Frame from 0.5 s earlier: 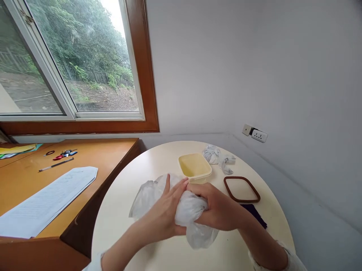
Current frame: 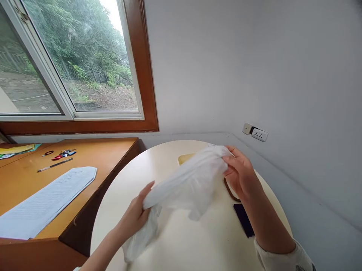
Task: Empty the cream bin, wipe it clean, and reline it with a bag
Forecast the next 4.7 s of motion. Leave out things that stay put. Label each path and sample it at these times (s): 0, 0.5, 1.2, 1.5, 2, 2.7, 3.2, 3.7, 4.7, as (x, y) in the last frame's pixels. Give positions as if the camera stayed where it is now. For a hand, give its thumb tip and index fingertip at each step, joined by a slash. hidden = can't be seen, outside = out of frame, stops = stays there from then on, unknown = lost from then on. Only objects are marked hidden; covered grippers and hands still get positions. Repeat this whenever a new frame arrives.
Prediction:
white plastic bag: (175, 192) (136, 198) (141, 189) (133, 195) stops
white plastic bin liner: (216, 157) (216, 157) (216, 157) (216, 157) (216, 157) (211, 157) (205, 153) (192, 156) (214, 187)
small cream plastic bin: (186, 160) (186, 160) (186, 160) (186, 160) (186, 160) (193, 172) (193, 174) (184, 176) (182, 170)
left hand: (151, 203)/(153, 179) (138, 183)/(134, 168) (159, 193)/(158, 178) (152, 203)/(153, 186) (189, 197)/(175, 172) (193, 189)/(173, 168) (192, 189)/(171, 170) (188, 187)/(166, 169) (184, 200)/(182, 193)
right hand: (223, 157)/(224, 152) (232, 159)/(231, 153) (234, 164)/(235, 161) (236, 165)/(237, 162) (221, 157)/(229, 149) (217, 156)/(219, 156) (209, 143)/(208, 145) (198, 150)/(198, 154) (219, 172)/(212, 171)

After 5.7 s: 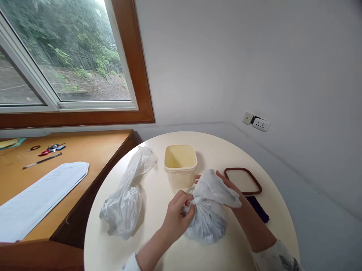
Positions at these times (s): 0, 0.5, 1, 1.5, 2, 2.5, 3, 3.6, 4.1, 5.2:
white plastic bin liner: (208, 207) (206, 204) (202, 205) (202, 207) (199, 210) (199, 209) (198, 210) (196, 212) (198, 210) (195, 208)
left hand: (191, 204)/(193, 204) (190, 200)/(193, 200) (191, 199)/(191, 201) (190, 199)/(193, 198) (187, 197)/(190, 198) (193, 196)/(196, 199) (194, 199)/(195, 204) (188, 195)/(183, 196) (193, 200)/(193, 196) (189, 199)/(190, 200)
right hand: (214, 170)/(199, 179) (228, 164)/(222, 169) (213, 216)/(204, 216) (198, 200)/(192, 194) (197, 201)/(195, 203) (199, 198)/(195, 197) (201, 195)/(198, 198) (197, 201)/(194, 203) (197, 195)/(197, 199) (199, 190)/(198, 192)

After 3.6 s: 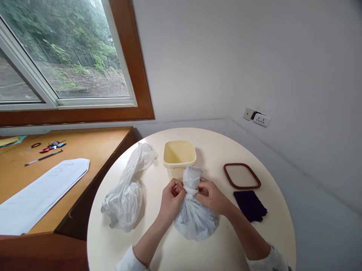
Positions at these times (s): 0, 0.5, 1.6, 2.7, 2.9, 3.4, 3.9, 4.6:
white plastic bin liner: (195, 205) (197, 204) (193, 202) (193, 206) (193, 209) (194, 211) stops
left hand: (187, 189)/(182, 190) (192, 194)/(191, 191) (188, 194)/(189, 194) (191, 194)/(188, 198) (191, 196)/(190, 199) (186, 194)/(193, 192) (191, 196)/(193, 197) (188, 198)/(186, 209)
right hand: (195, 195)/(193, 197) (196, 190)/(196, 193) (198, 185)/(197, 187) (199, 187)/(191, 174) (199, 188)/(189, 179) (199, 190)/(199, 195) (200, 185)/(193, 183) (197, 187)/(191, 185)

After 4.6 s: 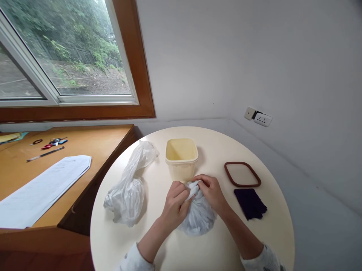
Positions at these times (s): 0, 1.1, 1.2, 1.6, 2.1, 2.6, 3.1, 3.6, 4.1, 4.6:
white plastic bin liner: (198, 209) (194, 194) (193, 192) (200, 213) (202, 215) (200, 206) (196, 201) (194, 197) (193, 197) (198, 119)
left hand: (190, 194)/(188, 205) (182, 184)/(187, 182) (180, 182)/(185, 181) (186, 199)/(191, 204) (195, 195)/(194, 191) (190, 187)/(184, 191) (192, 189)/(191, 196) (190, 188)/(191, 192) (188, 187)/(189, 191) (181, 115)/(185, 115)
right hand: (199, 184)/(192, 182) (204, 180)/(201, 182) (204, 179)/(201, 181) (207, 178)/(204, 174) (204, 179)/(199, 176) (208, 177)/(203, 170) (207, 185)/(196, 171) (211, 180)/(203, 165) (215, 176)/(213, 165) (239, 112)/(240, 87)

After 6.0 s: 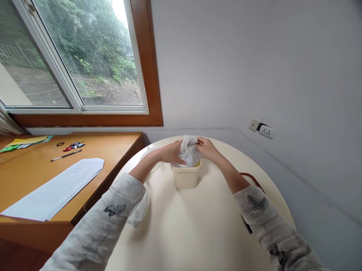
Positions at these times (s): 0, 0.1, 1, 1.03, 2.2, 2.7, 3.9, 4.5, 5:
white plastic bin liner: (189, 151) (189, 153) (188, 154) (188, 154) (191, 149) (185, 136) (187, 142) (177, 137) (183, 142)
left hand: (186, 164)/(192, 144) (185, 161)/(191, 149) (184, 150)/(186, 150) (184, 150)/(187, 151) (190, 163)/(191, 159) (195, 145)/(196, 142) (185, 132)/(186, 134) (178, 134)/(176, 131) (179, 134)/(180, 132)
right hand: (197, 146)/(190, 141) (196, 147)/(190, 145) (195, 149)/(192, 151) (195, 149)/(191, 150) (197, 141)/(190, 135) (198, 134)/(194, 126) (191, 164)/(187, 157) (183, 156)/(184, 159) (185, 138)/(184, 131)

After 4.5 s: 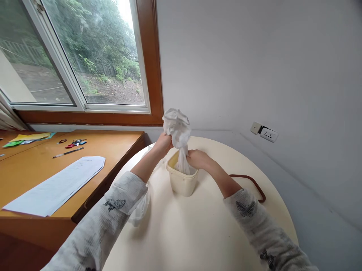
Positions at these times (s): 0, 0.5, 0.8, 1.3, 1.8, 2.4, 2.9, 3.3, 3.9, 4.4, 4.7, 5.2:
white plastic bin liner: (179, 137) (185, 143) (186, 135) (190, 130) (182, 137) (189, 155) (190, 144) (193, 159) (198, 176) (187, 168) (190, 165) (194, 155)
left hand: (180, 135)/(179, 131) (182, 134)/(182, 133) (181, 134)/(177, 133) (174, 129)/(168, 131) (170, 116)/(184, 129) (182, 129)/(182, 139) (166, 118)/(158, 131) (158, 170)/(157, 164) (195, 176)/(193, 151) (175, 146)/(177, 147) (168, 143)/(170, 145) (154, 143)/(160, 142)
right hand: (184, 157)/(186, 159) (188, 138)/(187, 131) (202, 125)/(199, 122) (218, 119)/(217, 112) (209, 129)/(204, 127) (204, 138)/(202, 128) (213, 123)/(210, 124) (213, 121)/(214, 126) (195, 124)/(197, 127) (206, 164)/(200, 150) (218, 147)/(212, 148) (229, 138)/(228, 139)

